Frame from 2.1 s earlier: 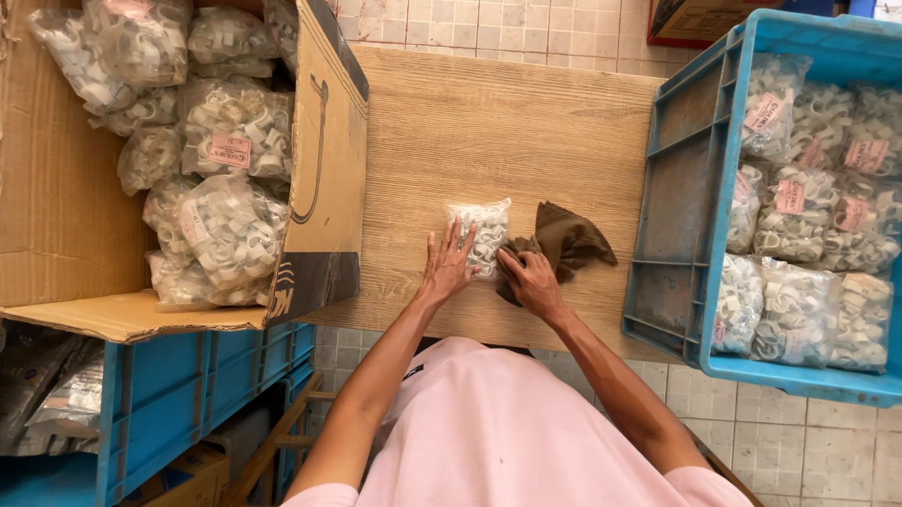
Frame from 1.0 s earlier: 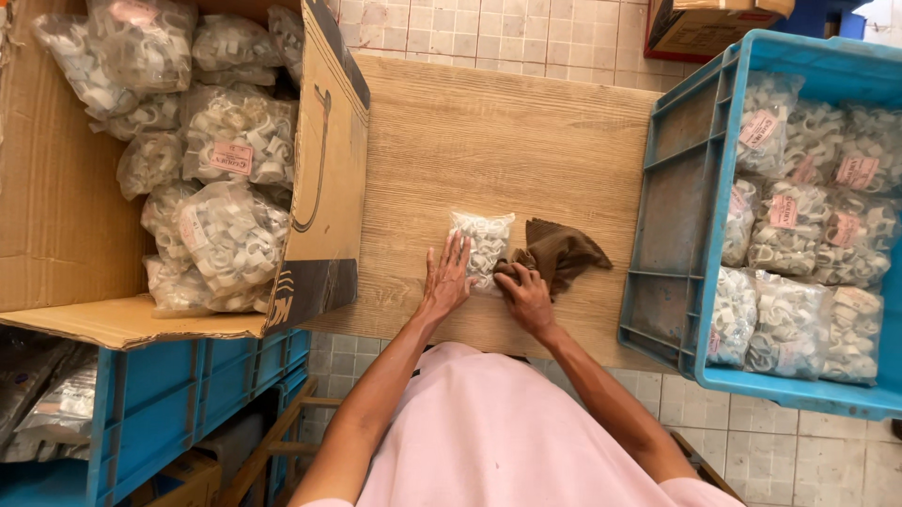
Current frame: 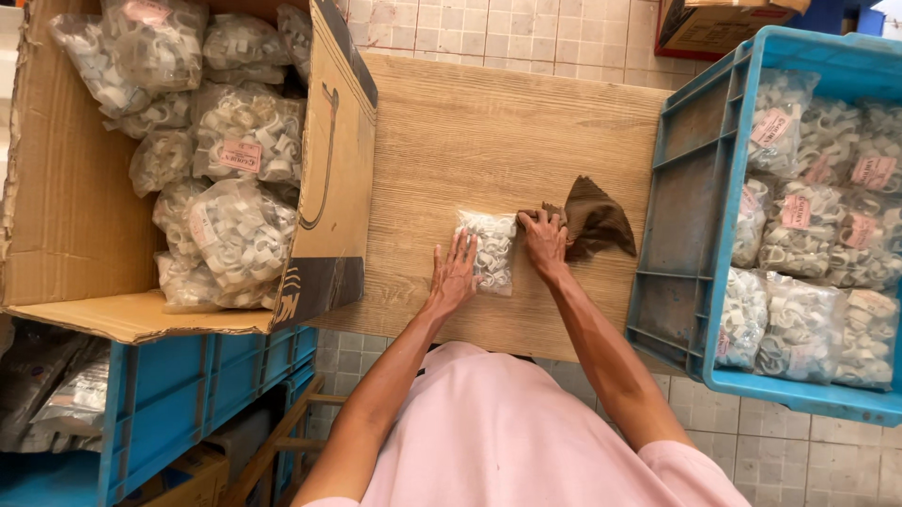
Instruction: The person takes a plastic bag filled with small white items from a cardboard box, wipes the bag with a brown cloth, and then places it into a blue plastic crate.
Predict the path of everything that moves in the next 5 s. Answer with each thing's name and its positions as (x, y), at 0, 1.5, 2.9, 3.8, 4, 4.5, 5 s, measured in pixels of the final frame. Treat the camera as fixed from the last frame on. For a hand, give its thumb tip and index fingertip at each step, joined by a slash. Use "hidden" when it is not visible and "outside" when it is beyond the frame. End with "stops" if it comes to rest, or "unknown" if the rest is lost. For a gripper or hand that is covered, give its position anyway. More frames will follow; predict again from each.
clear bag of white clips: (486, 251) (484, 252) (468, 252) (474, 252) (471, 252) (466, 261) (471, 282)
brown cloth: (592, 224) (564, 214) (554, 225) (587, 234) stops
left hand: (480, 281)/(475, 238) (469, 281)/(476, 241) (476, 287)/(458, 242) (468, 295)/(452, 254) (463, 298)/(459, 259) (462, 307)/(457, 261) (456, 310)/(457, 264)
right hand: (531, 227)/(520, 218) (513, 236)/(492, 227) (497, 228)/(483, 207) (511, 276)/(506, 248) (490, 255)/(507, 227) (473, 257)/(498, 255) (471, 270)/(484, 271)

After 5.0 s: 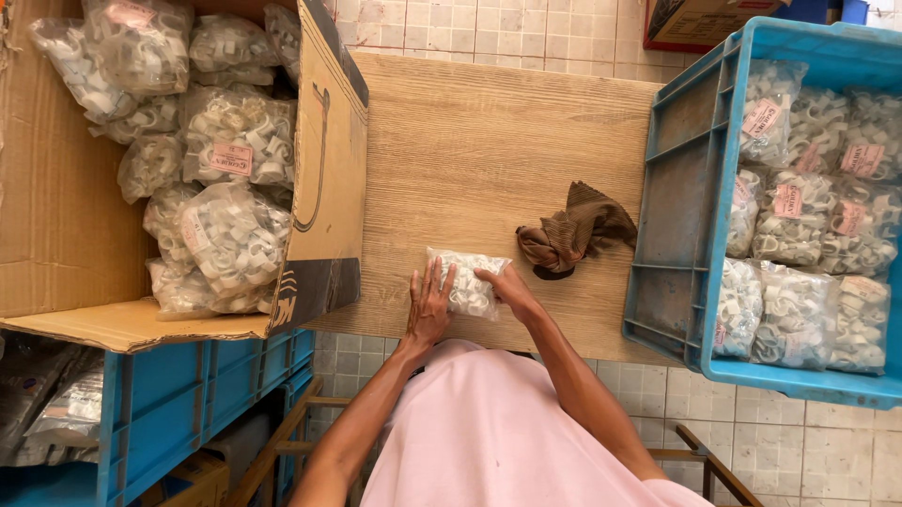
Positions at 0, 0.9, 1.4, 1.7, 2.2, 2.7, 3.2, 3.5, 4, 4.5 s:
clear bag of white clips: (468, 282) (489, 255) (486, 272) (544, 277) (767, 266) (873, 186) (841, 117) (832, 115) stops
left hand: (454, 310)/(453, 264) (486, 312)/(474, 252) (451, 304)/(487, 291) (505, 306)/(547, 303) (748, 308)/(781, 301) (835, 218)/outside (809, 159)/(865, 119) (810, 163)/(840, 123) (807, 190)/(844, 148) (677, 284)/(688, 253)
right hand: (468, 270)/(481, 270) (493, 273)/(498, 249) (486, 289)/(495, 263) (546, 301)/(573, 262) (787, 328)/(815, 266) (890, 228)/outside (858, 144)/(889, 109) (850, 143)/(877, 113) (861, 182)/outside (798, 289)/(818, 252)

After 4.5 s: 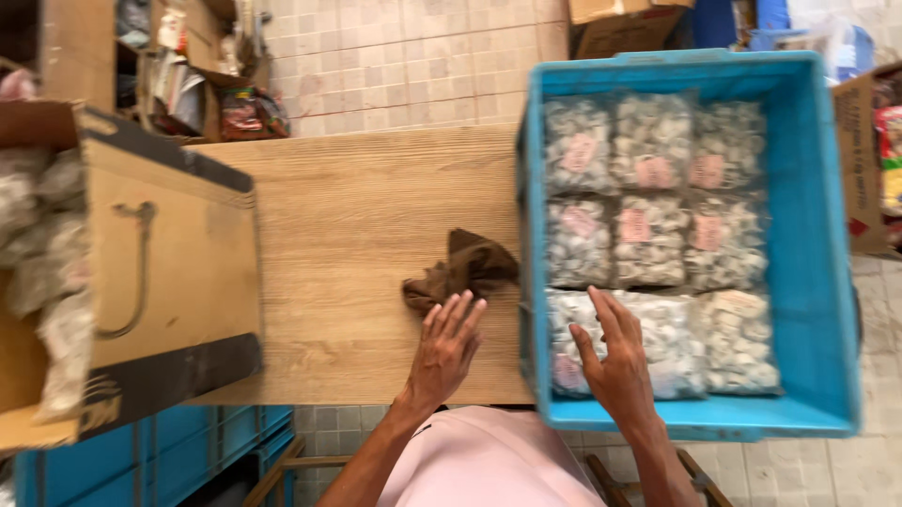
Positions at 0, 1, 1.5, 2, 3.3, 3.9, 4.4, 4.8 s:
clear bag of white clips: (81, 254) (81, 254) (81, 254) (74, 255) outside (336, 305) (363, 298) (365, 298)
left hand: (481, 336)/(483, 303) (158, 377)/(123, 351) outside (87, 294)/(20, 239) outside (311, 302)/(334, 280) (352, 321)/(344, 289) (355, 325)/(343, 296)
right hand: (576, 332)/(588, 291) (260, 342)/(260, 293) (25, 289)/outside (90, 257)/(103, 217) outside/(7, 257) (346, 323)/(373, 283) (374, 324)/(395, 300) (382, 325)/(396, 309)

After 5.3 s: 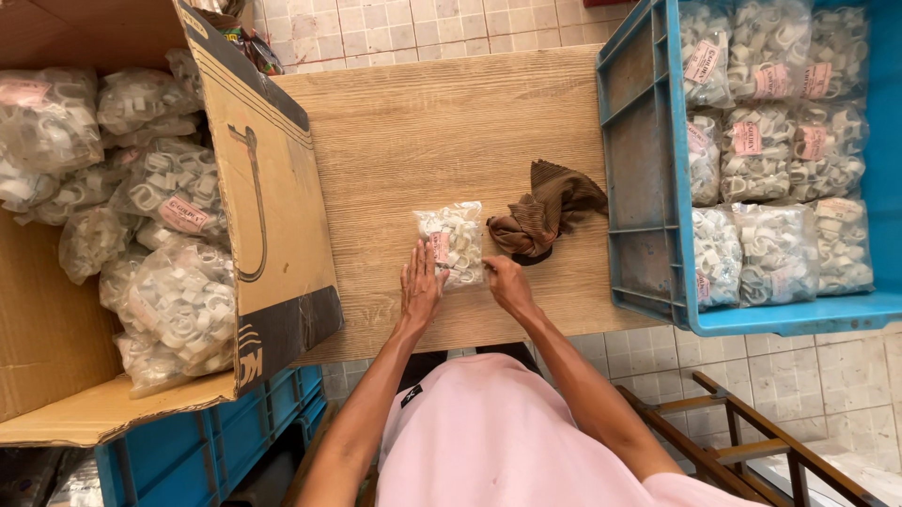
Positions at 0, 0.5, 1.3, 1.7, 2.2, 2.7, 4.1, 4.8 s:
brown cloth: (547, 210) (558, 212) (544, 248) (538, 244) (537, 247) (523, 242) (537, 237) (528, 238)
left hand: (449, 272)/(429, 244) (460, 279)/(451, 246) (469, 282)/(449, 247) stops
right hand: (485, 270)/(479, 260) (515, 245)/(522, 228) (479, 246)/(482, 219) (468, 246)/(462, 229) (461, 240)/(456, 236) (458, 256)/(450, 256) (463, 234)/(455, 230) (461, 254)/(446, 245)

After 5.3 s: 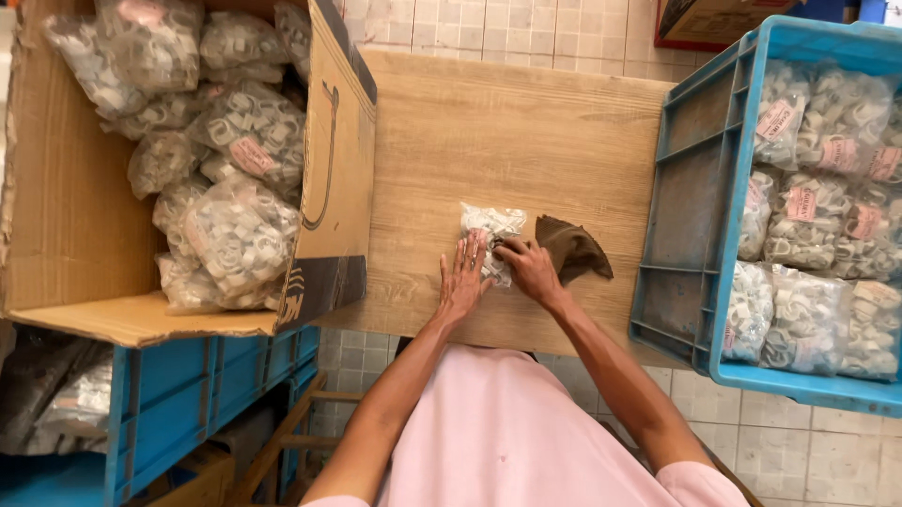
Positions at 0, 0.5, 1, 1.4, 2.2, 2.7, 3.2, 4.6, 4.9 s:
brown cloth: (568, 248) (576, 249) (572, 252) (573, 255) (569, 248) (573, 249) (568, 246) (598, 270) (586, 259)
right hand: (504, 258)/(495, 252) (511, 262)/(501, 258) (506, 270)/(497, 267) (511, 277)/(504, 277) (502, 266)/(489, 259) (509, 271)/(500, 266) (504, 251)/(491, 245) (537, 259)/(522, 243) (517, 259)/(505, 238)

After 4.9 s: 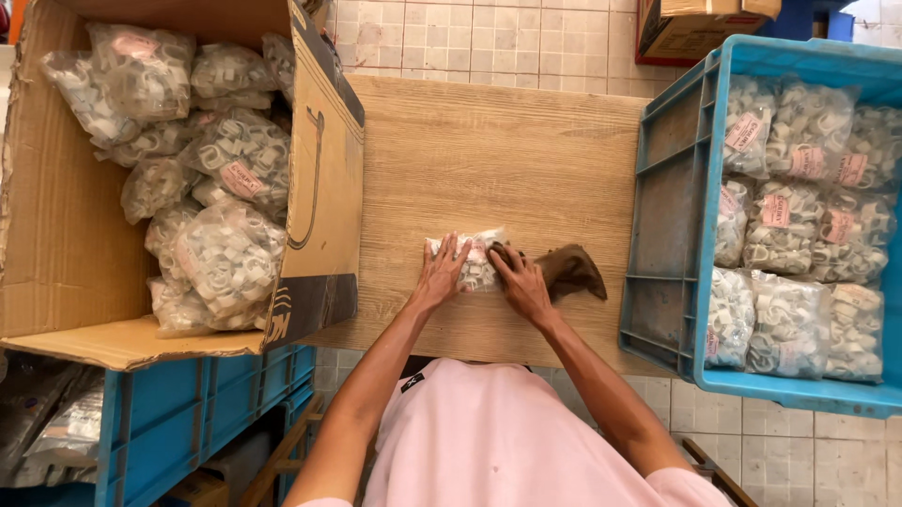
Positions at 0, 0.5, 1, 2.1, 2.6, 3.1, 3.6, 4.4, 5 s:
brown cloth: (569, 270) (585, 271) (588, 277) (575, 293) (584, 290) (557, 274) (553, 271) (562, 284) (548, 276)
right hand: (503, 272)/(491, 251) (525, 261)/(513, 240) (534, 271)/(524, 235) (517, 306)/(505, 292) (527, 277)/(514, 260) (493, 281)/(477, 281) (497, 257)/(483, 246) (501, 277)/(484, 257) (487, 273)/(473, 258)

